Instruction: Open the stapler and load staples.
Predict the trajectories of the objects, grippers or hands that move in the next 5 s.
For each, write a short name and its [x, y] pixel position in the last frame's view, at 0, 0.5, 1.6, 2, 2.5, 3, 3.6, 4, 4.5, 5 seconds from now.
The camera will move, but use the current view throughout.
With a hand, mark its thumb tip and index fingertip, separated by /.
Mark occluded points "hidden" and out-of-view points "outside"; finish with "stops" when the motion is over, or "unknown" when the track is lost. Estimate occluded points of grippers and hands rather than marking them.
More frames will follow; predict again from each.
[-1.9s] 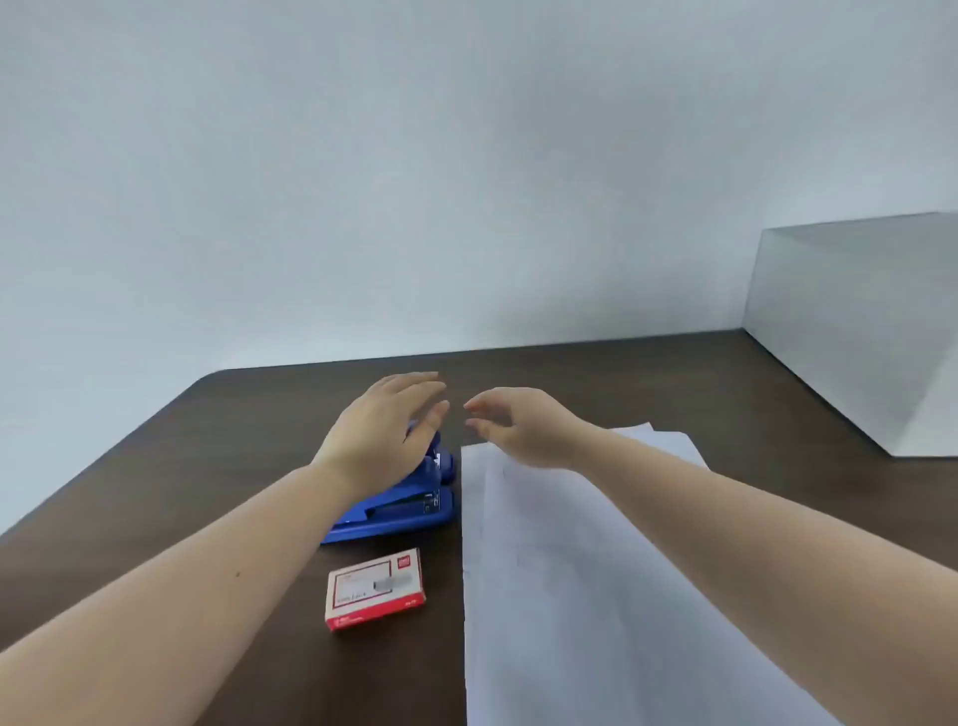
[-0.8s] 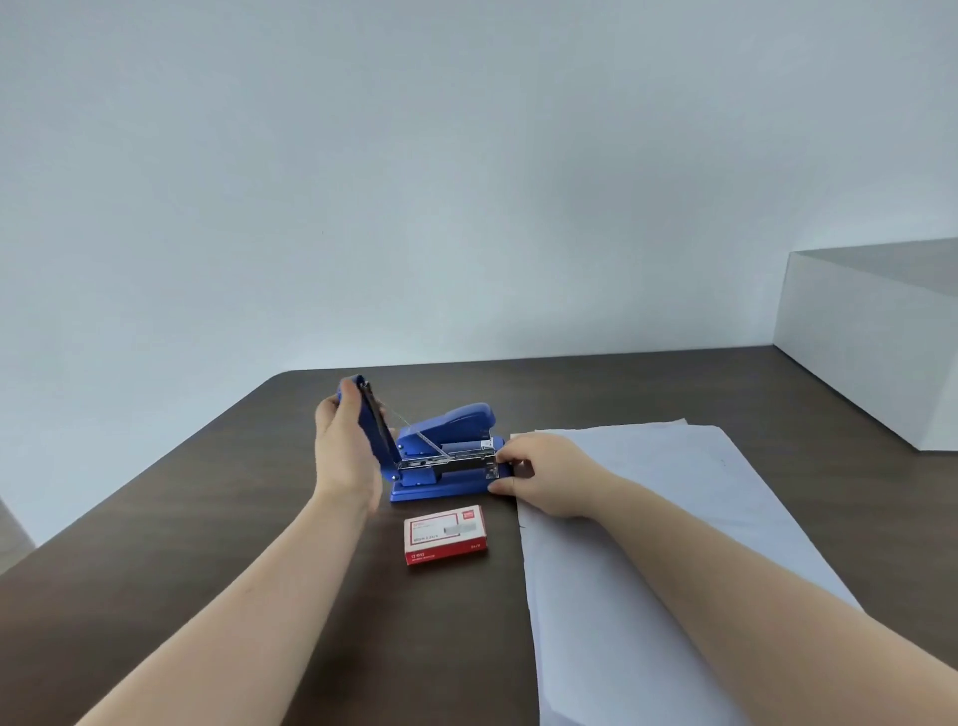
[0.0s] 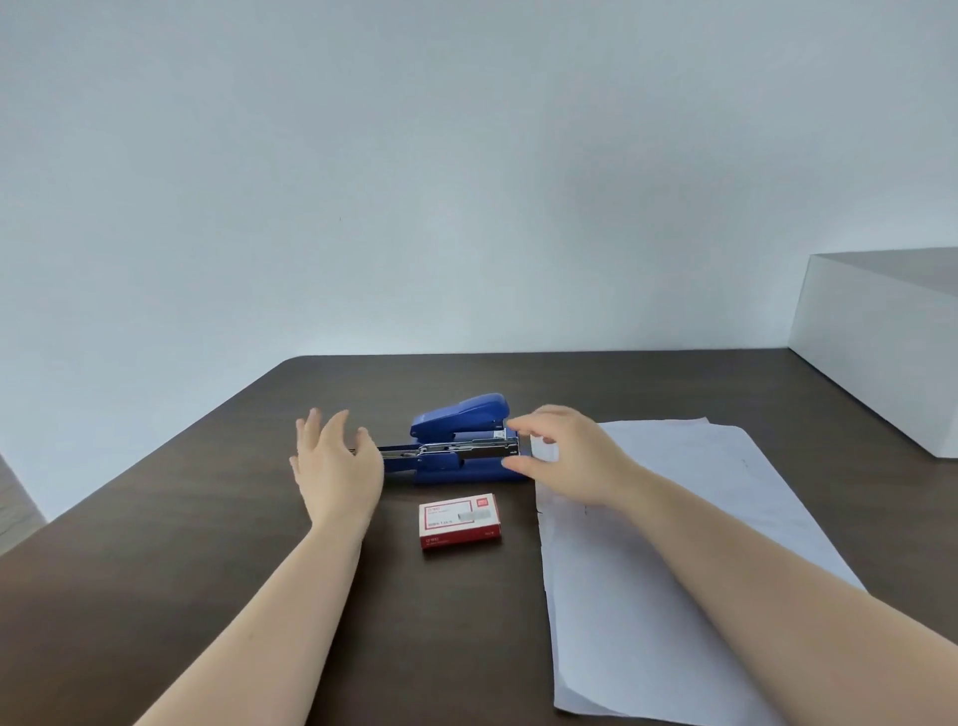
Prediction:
strip of staples: hidden hidden hidden [494, 484] [521, 424] [499, 415] [496, 406] [485, 435] [478, 438] [470, 444]
left hand: [354, 428]/[346, 413] [468, 551]/[461, 497] [439, 526]/[438, 492] [441, 524]/[438, 490] [443, 527]/[440, 487] [437, 403]/[440, 393] [412, 415]/[423, 412] [431, 434]/[434, 431] [441, 446]/[436, 439] [439, 446]/[436, 441]
right hand: [505, 457]/[502, 426] [482, 539]/[486, 508] [498, 491]/[478, 502] [495, 472]/[490, 482] [526, 417]/[506, 408] [503, 405]/[493, 399] [500, 401]/[496, 396] [488, 437]/[477, 432] [477, 438]/[464, 429] [470, 444]/[455, 442]

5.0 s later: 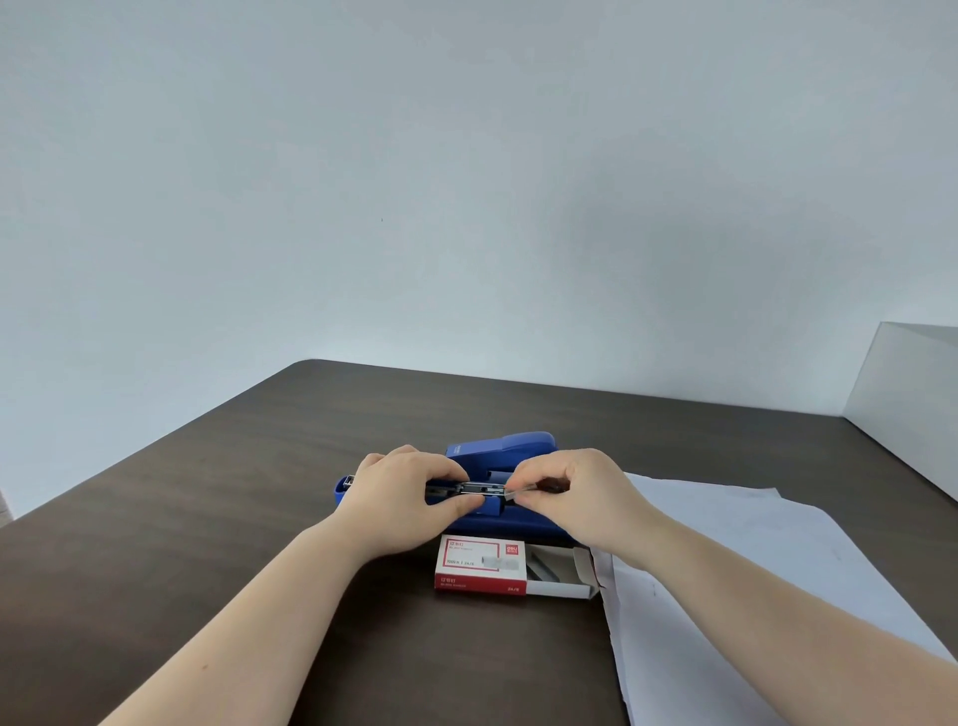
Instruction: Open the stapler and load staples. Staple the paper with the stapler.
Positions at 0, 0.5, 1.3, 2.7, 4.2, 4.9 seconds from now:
blue stapler: [491, 510] [493, 508] [490, 509] [515, 497] [571, 497] [591, 519]
white paper sheets: [745, 603] [745, 603] [745, 603] [745, 603] [726, 609] [717, 618]
left hand: [480, 488]/[474, 479] [481, 491]/[477, 483] [476, 493]/[474, 483] [514, 440]/[506, 396] [586, 512]/[592, 475] [574, 475]/[602, 440]
right hand: [517, 489]/[499, 484] [515, 489]/[503, 478] [524, 480]/[509, 473] [618, 456]/[608, 456] [582, 464]/[576, 443] [590, 461]/[571, 443]

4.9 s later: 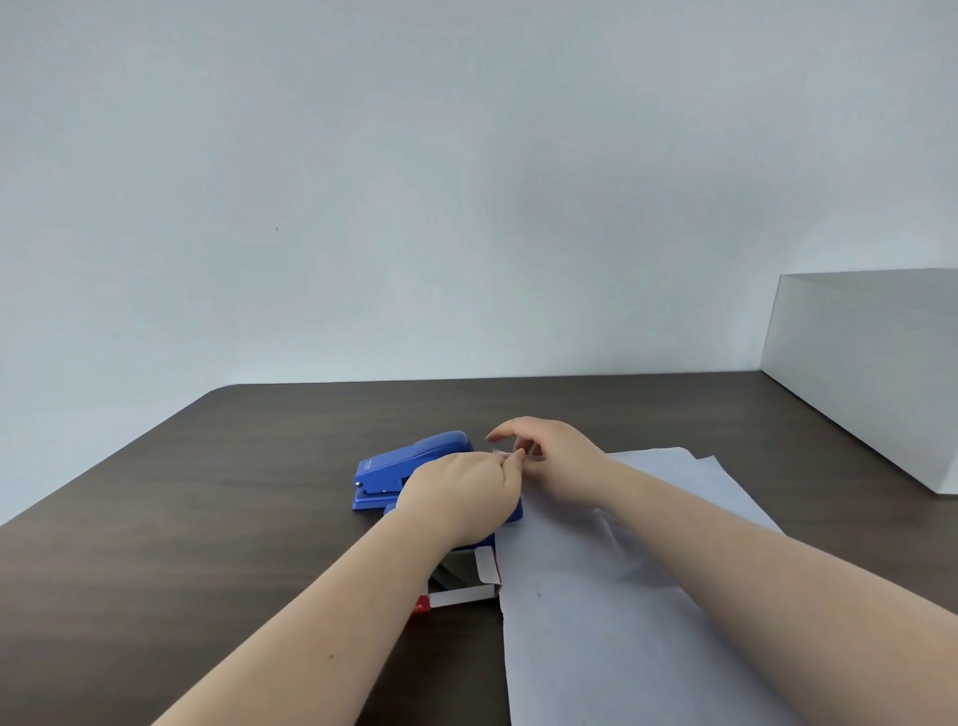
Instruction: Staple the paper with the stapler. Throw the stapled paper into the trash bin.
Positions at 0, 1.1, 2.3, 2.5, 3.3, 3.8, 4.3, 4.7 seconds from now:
blue stapler: [506, 516] [471, 507] stops
white paper sheets: [629, 599] [681, 610] hidden hidden hidden hidden outside outside
left hand: [489, 472]/[518, 431] [482, 394]/[502, 404] [681, 387]/[771, 396] [813, 448]/[557, 307] unknown
right hand: [508, 454]/[489, 438] [538, 414]/[531, 410] [734, 483]/[664, 406] outside unknown

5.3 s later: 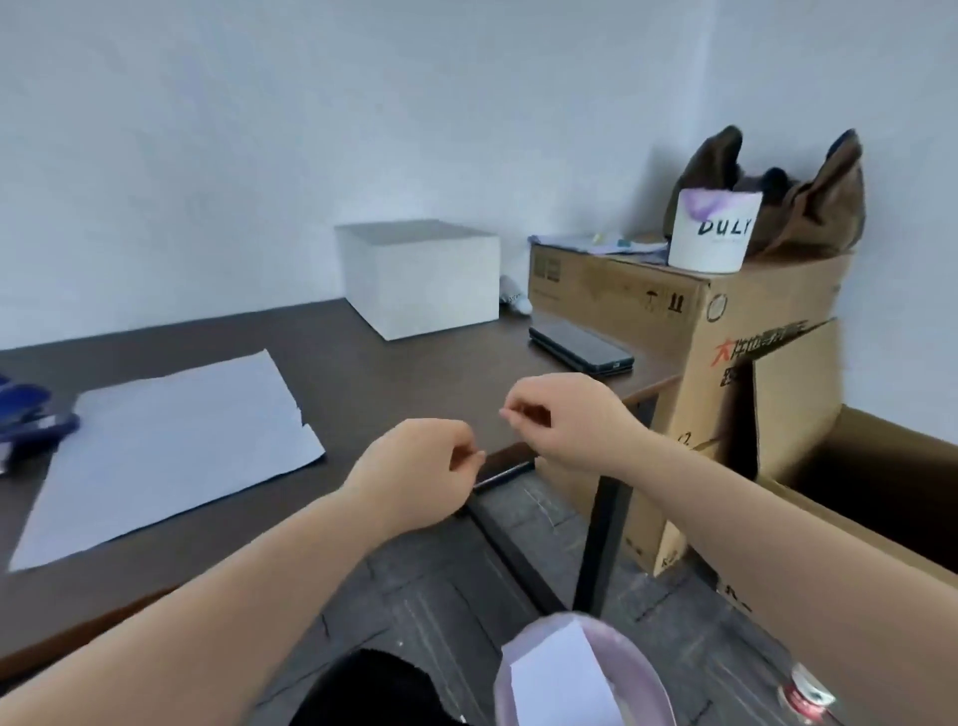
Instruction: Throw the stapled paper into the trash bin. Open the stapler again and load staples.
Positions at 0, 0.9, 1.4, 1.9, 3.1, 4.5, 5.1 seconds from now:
blue stapler: [30, 431] [19, 420] [70, 393] [100, 392] [69, 339] stops
white paper sheets: [172, 446] [172, 446] [253, 392] [210, 404] [158, 404] stops
left hand: [483, 445]/[471, 462] outside [64, 364]/[64, 341] [75, 346]/[82, 350] [44, 355]/[16, 358] outside outside
right hand: [502, 411]/[507, 423] [100, 371]/[120, 383] [154, 378]/[167, 382] [138, 371]/[170, 364] [114, 388]/[137, 378] [60, 415]/[91, 406] [51, 419]/[57, 402]

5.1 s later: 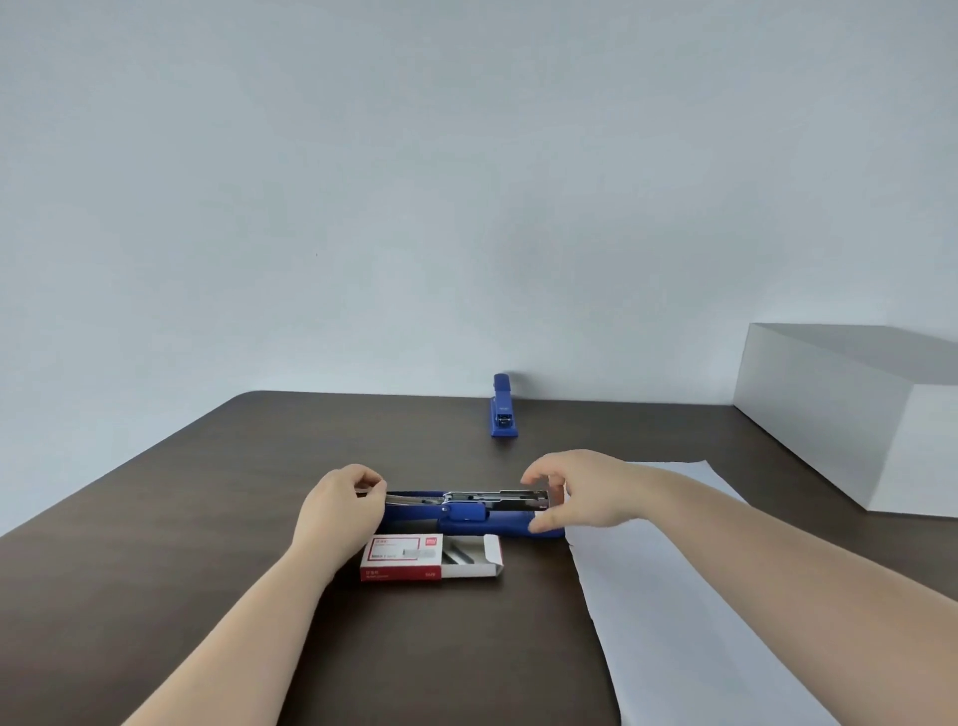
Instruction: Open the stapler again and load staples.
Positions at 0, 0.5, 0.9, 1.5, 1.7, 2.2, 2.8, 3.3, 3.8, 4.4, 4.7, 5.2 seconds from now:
strip of staples: [460, 555] [460, 555] [466, 551] [517, 454] [519, 452] [516, 442] [517, 484] [516, 489] [516, 487] hidden hidden hidden
left hand: [377, 479]/[384, 481] [442, 519]/[441, 527] [443, 524]/[440, 533] [436, 495]/[443, 510] [434, 486]/[443, 498] [461, 442]/[464, 452] [491, 478]/[489, 482] [489, 479]/[485, 490] [489, 480]/[488, 491] [474, 506]/[465, 494] [418, 527]/[412, 508] [402, 499]/[396, 477]
right hand: [526, 517]/[521, 491] [458, 539]/[482, 551] [470, 536]/[472, 551] [533, 454]/[516, 444] [528, 452]/[508, 448] [516, 448]/[512, 444] [511, 481]/[511, 485] [508, 490]/[509, 492] [505, 490]/[503, 489] [485, 487]/[475, 477] [506, 488]/[487, 489] [505, 488]/[499, 491]

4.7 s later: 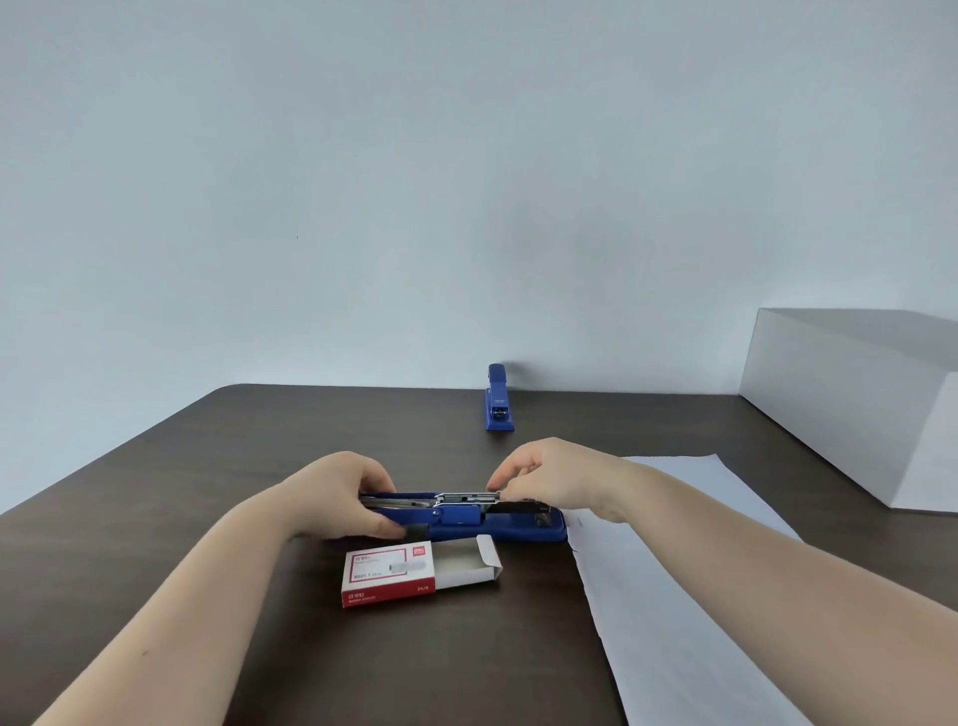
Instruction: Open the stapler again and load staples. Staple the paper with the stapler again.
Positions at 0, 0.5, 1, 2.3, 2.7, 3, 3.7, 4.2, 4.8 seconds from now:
blue stapler: [464, 515] [468, 513] [485, 509] [528, 501] [527, 495] [531, 509] [532, 525] [519, 510] [519, 510]
white paper sheets: [696, 584] [696, 584] [696, 584] [699, 587] [658, 583] [660, 586] [661, 599] [712, 590] [785, 623]
left hand: [405, 533]/[399, 511] [387, 504]/[380, 478] [445, 447]/[439, 408] [550, 483]/[554, 457] [548, 434]/[541, 463] [553, 419]/[533, 441] [555, 444]/[541, 447] [550, 405]/[562, 424] [604, 447]/[613, 465]
right hand: [502, 489]/[481, 490] [500, 489]/[494, 493] [511, 487]/[506, 487] [574, 462]/[601, 467] [548, 458]/[565, 466] [551, 454]/[571, 466] [553, 461]/[576, 476] [603, 434]/[639, 447] [621, 415]/[649, 415]

